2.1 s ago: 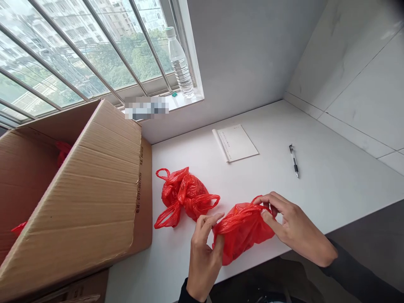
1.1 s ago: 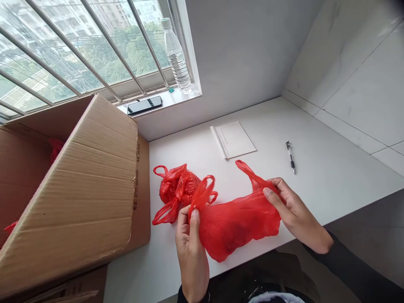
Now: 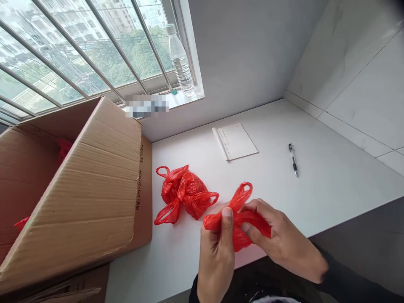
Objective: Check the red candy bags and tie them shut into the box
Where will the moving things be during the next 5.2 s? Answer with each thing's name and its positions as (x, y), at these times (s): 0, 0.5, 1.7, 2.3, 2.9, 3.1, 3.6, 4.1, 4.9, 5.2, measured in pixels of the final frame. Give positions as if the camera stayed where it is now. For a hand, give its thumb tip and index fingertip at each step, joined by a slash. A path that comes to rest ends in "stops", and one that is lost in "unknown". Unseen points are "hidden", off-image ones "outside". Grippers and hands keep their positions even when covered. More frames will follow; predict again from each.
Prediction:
red plastic candy bag: (242, 229) (236, 231) (252, 231) (252, 227) (246, 230) (245, 227) (248, 232) (244, 229) (246, 228) (249, 237)
left hand: (234, 214)/(241, 224) (231, 209)/(239, 212) (234, 223)/(233, 196) (232, 229)/(236, 205) (201, 224)/(212, 220) (203, 221)/(216, 229) (236, 218)/(242, 245) (235, 214)/(238, 225) (246, 229)/(237, 226) (235, 223)/(242, 214)
right hand: (245, 220)/(240, 209) (253, 232)/(250, 231) (248, 201)/(246, 203) (247, 201)/(244, 189) (270, 198)/(257, 199) (272, 203)/(266, 219) (247, 219)/(243, 200) (253, 243)/(259, 244) (252, 230)/(235, 208) (244, 212)/(231, 207)

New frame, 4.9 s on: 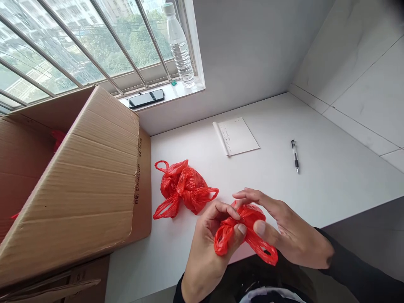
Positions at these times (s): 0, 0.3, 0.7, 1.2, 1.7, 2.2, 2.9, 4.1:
red plastic candy bag: (247, 226) (249, 235) (251, 234) (239, 224) (238, 224) (232, 228) (236, 240) (209, 206)
left hand: (247, 227)/(237, 224) (235, 220)/(243, 211) (231, 226)/(228, 198) (213, 236)/(214, 212) (207, 244)/(214, 227) (198, 243)/(203, 266) (218, 231)/(216, 215) (190, 183)/(195, 180)
right hand: (253, 228)/(236, 205) (244, 209)/(231, 204) (246, 203)/(245, 207) (254, 192)/(251, 194) (262, 179)/(271, 186) (261, 180)/(259, 181) (239, 250)/(233, 245) (234, 183)/(227, 181)

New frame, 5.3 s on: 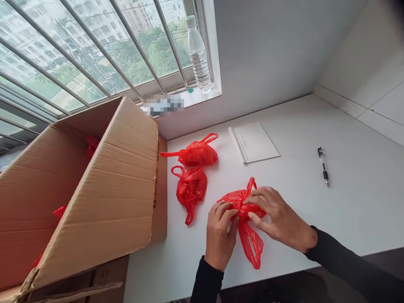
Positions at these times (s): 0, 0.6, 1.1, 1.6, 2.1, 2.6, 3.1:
red plastic candy bag: (241, 207) (249, 219) (246, 219) (255, 218) (251, 221) (250, 223) (243, 229)
left hand: (235, 217)/(242, 212) (243, 231)/(242, 215) (239, 233)/(243, 235) (242, 221)/(234, 212) (214, 225)/(205, 214) (226, 226)/(220, 227) (214, 231)/(212, 259)
right hand: (251, 211)/(244, 203) (259, 219)/(255, 212) (268, 221)/(265, 225) (269, 216)/(266, 208) (309, 206)/(306, 199) (277, 236)/(262, 233) (255, 218)/(259, 232)

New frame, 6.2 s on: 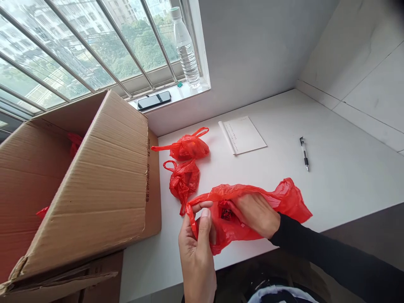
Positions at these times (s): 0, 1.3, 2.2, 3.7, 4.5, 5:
red plastic candy bag: (232, 215) (235, 214) (238, 214) (245, 208) (239, 214) (243, 214)
left hand: (207, 209)/(207, 204) (209, 210)/(208, 204) (215, 210)/(213, 204) (215, 207)/(215, 199) (213, 207)/(212, 199) (206, 216)/(198, 209)

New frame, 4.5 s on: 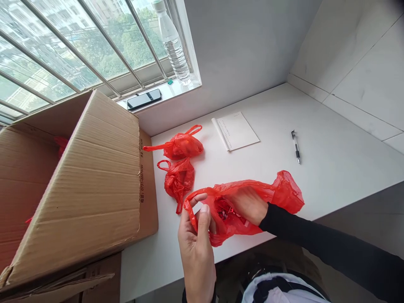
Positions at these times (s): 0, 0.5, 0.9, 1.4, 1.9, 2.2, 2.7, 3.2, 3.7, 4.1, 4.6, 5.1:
red plastic candy bag: (232, 210) (234, 210) (245, 218) (267, 252) (255, 240) (248, 229) (242, 229) (233, 229) (231, 222) (233, 220) (229, 211) (229, 210)
left hand: (205, 205)/(205, 197) (197, 214)/(190, 208) (164, 242)/(181, 214) (251, 213)/(251, 231) (243, 211)/(242, 220) (229, 210)/(231, 205) (259, 232)/(253, 241) (220, 194)/(230, 197) (224, 219)/(225, 211) (216, 209)/(229, 194) (198, 230)/(198, 211) (193, 217)/(203, 234)
right hand: (228, 198)/(226, 205) (283, 188)/(284, 161) (332, 184)/(322, 175) (258, 220)/(242, 208) (248, 203)/(246, 209) (253, 193)/(246, 191) (241, 220)/(225, 228) (243, 214)/(239, 219) (228, 192)/(213, 191) (226, 200)/(223, 204) (251, 184)/(250, 190) (248, 177)/(250, 186)

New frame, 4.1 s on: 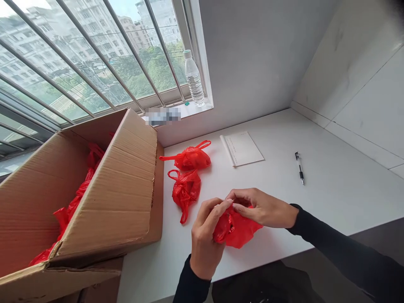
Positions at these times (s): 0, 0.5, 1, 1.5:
red plastic candy bag: (236, 226) (233, 220) (233, 220) (231, 217)
left hand: (222, 216)/(234, 202) (203, 236)/(204, 217) (199, 222)/(207, 241) (230, 222)/(227, 202)
right hand: (231, 208)/(228, 212) (255, 197)/(254, 203) (252, 190)/(254, 199) (239, 214)/(232, 203)

